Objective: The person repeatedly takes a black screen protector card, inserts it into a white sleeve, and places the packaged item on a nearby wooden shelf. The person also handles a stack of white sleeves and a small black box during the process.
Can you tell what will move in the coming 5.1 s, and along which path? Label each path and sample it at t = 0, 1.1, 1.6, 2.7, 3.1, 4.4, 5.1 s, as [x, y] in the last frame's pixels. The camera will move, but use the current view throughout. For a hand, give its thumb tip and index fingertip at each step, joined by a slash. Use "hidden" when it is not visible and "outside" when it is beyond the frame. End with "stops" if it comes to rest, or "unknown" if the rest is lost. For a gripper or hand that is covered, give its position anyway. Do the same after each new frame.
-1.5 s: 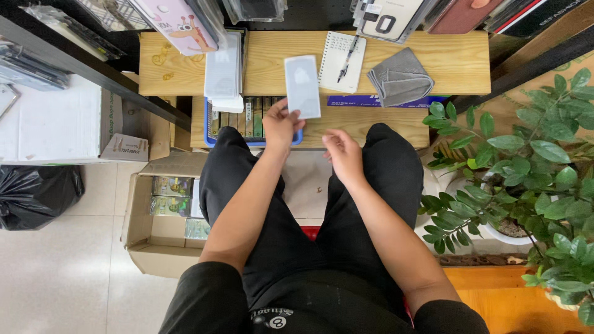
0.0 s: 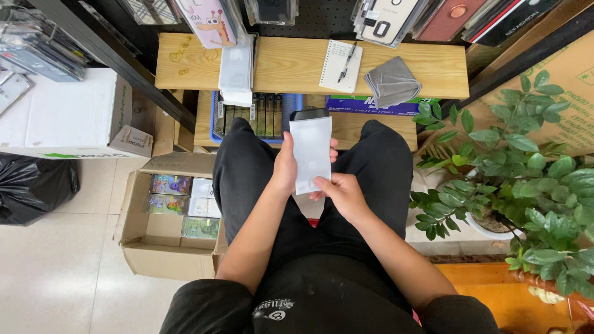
black screen protector: [310, 117] [342, 155] [351, 155] [346, 177] [336, 184] [317, 171] [318, 172]
white sleeve: [312, 155] [331, 199] [336, 202] [327, 223] [326, 227] [312, 216] [314, 216]
left hand: [283, 128]/[335, 139] [304, 151]/[361, 189] [314, 159]/[365, 192] [317, 157]/[365, 177] [313, 153]/[358, 176] [298, 145]/[334, 154] [297, 149]/[333, 153]
right hand: [315, 179]/[313, 185] [371, 165]/[331, 119] [380, 171]/[344, 117] [386, 145]/[355, 124] [368, 150]/[346, 133] [320, 202]/[316, 158] [337, 206]/[335, 159]

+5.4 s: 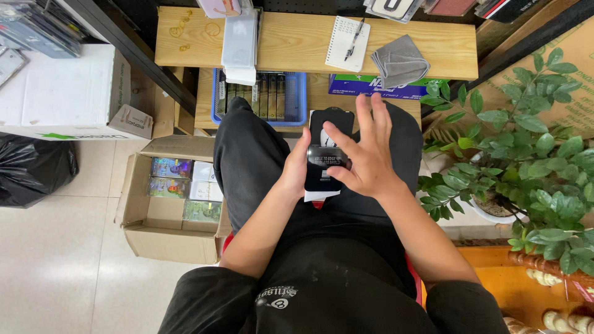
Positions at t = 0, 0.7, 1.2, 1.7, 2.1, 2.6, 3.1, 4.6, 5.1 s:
black screen protector: [325, 151] [310, 138] [303, 137] [318, 146] [329, 159] [329, 157] [324, 151] [300, 134] [303, 136]
white sleeve: [319, 195] [314, 187] [312, 185] [314, 194] [323, 200] [323, 199] [321, 197] [310, 177] [314, 179]
left hand: [308, 121]/[346, 136] [280, 115]/[331, 119] [273, 117]/[327, 120] [285, 121]/[339, 125] [308, 130]/[350, 138] [313, 132]/[345, 137] [303, 122]/[345, 130] [272, 114]/[309, 107] [276, 117]/[313, 109]
right hand: [326, 173]/[326, 124] [303, 221]/[291, 183] [324, 204]/[316, 165] [314, 211]/[299, 175] [330, 174]/[313, 131] [319, 171]/[312, 123] [343, 153]/[344, 100] [326, 202]/[325, 168] [314, 207]/[308, 177]

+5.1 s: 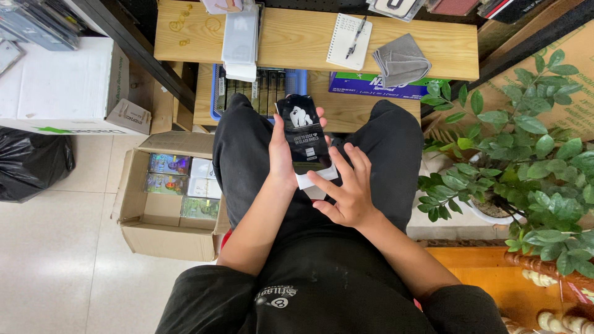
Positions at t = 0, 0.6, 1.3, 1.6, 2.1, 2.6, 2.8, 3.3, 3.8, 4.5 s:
black screen protector: [303, 134] [309, 136] [316, 137] [330, 140] [338, 151] [347, 163] [348, 163] [347, 161] [369, 155] [368, 146]
white sleeve: [314, 177] [315, 180] [310, 166] [321, 159] [332, 163] [337, 151] [337, 151] [334, 149] [305, 149] [303, 146]
left hand: [277, 114]/[314, 107] [275, 108]/[319, 103] [298, 117]/[296, 95] [312, 129]/[320, 103] [341, 149]/[347, 118] [348, 153]/[346, 112] [349, 154]/[340, 107] [346, 155]/[334, 109] [288, 117]/[284, 93] [276, 113]/[293, 89]
right hand: [314, 206]/[308, 175] [318, 207]/[309, 179] [322, 211]/[313, 180] [341, 208]/[324, 171] [343, 170]/[339, 137] [341, 168]/[348, 118] [340, 174]/[349, 114] [339, 176]/[347, 116] [403, 137]/[368, 104] [400, 130]/[379, 99]

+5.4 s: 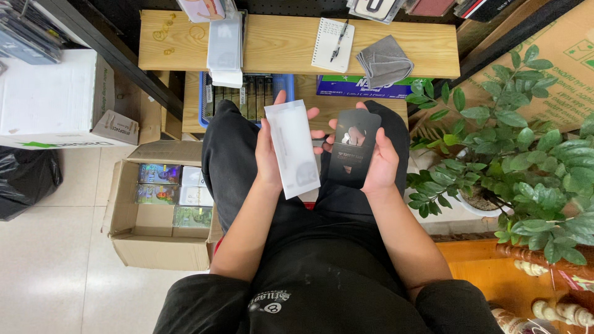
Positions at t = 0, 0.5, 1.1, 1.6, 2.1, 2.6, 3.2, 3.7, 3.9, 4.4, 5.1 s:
black screen protector: [354, 148] [353, 152] [354, 146] [353, 147] [353, 150] [353, 153] [354, 150] [355, 144] [355, 144] [356, 143] [343, 138]
white sleeve: [292, 148] [293, 149] [293, 148] [291, 146] [291, 146] [292, 146] [292, 146] [291, 145] [292, 146] [293, 146] [310, 156]
left hand: [262, 120]/[282, 92] [263, 119]/[286, 94] [260, 118]/[286, 95] [257, 116]/[283, 102] [271, 115]/[290, 106] [274, 116]/[292, 111] stops
right hand: [383, 132]/[361, 105] [383, 133]/[357, 107] [383, 125]/[357, 103] [381, 127]/[355, 105] [382, 132]/[357, 109] [382, 135]/[356, 110] [384, 131]/[357, 107] [389, 123]/[349, 109] [388, 122]/[347, 112] [388, 121]/[348, 115] [366, 115]/[360, 89]

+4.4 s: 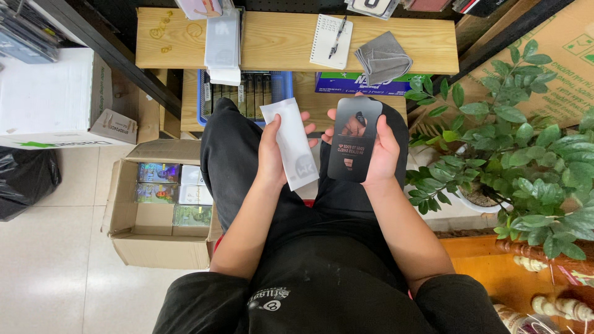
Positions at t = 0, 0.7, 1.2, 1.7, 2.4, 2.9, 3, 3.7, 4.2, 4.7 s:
black screen protector: [355, 140] [342, 135] [326, 131] [341, 147] [358, 143] [392, 135] [395, 128] [377, 131] [370, 124] [366, 126]
white sleeve: [291, 144] [309, 153] [313, 178] [319, 193] [317, 160] [323, 160] [323, 161] [330, 178] [332, 183] [336, 181]
left hand: [279, 116]/[291, 111] [314, 129]/[315, 117] [307, 133]/[334, 128] [315, 142]/[357, 154] [314, 133]/[318, 133] [323, 142]/[324, 139] [327, 148]/[326, 144] [337, 167]/[338, 163] [343, 160]/[343, 161] [334, 146]/[338, 143]
right hand: [387, 117]/[347, 112] [365, 111]/[359, 86] [365, 110]/[363, 82] [381, 115]/[353, 90] [390, 114]/[358, 92] [445, 113]/[408, 77] [452, 109]/[417, 71] [422, 100]/[374, 73] [415, 95]/[377, 68] [407, 103]/[371, 79]

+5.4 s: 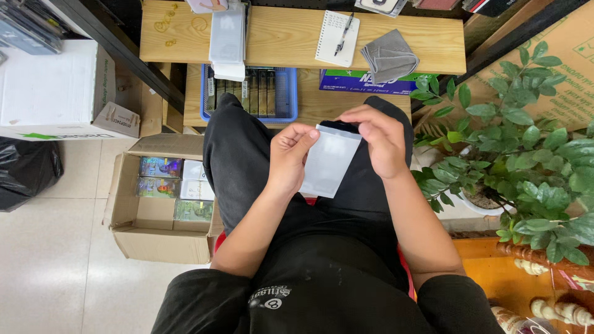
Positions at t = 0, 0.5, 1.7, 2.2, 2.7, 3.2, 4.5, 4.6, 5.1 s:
white sleeve: [329, 161] [317, 160] [231, 28] hidden hidden hidden hidden hidden hidden
stack of white sleeves: [227, 35] [227, 35] [227, 35] [214, 39] [209, 35] [283, 10] [304, 39] [304, 38] [304, 34]
left hand: [318, 132]/[316, 131] [310, 126]/[309, 125] [240, 35]/[220, 28] [225, 48]/[200, 33] [232, 65]/[191, 28] [305, 41]/outside [298, 62]/[303, 47] [300, 63]/[302, 49] [307, 56]/[299, 37]
right hand: [364, 126]/[341, 118] [325, 145]/[323, 130] [295, 145]/[290, 141] [295, 148]/[290, 143] [294, 147]/[289, 142] [303, 49]/[302, 32] [309, 36]/[318, 27] [306, 42]/[318, 35] [317, 38]/[320, 41]

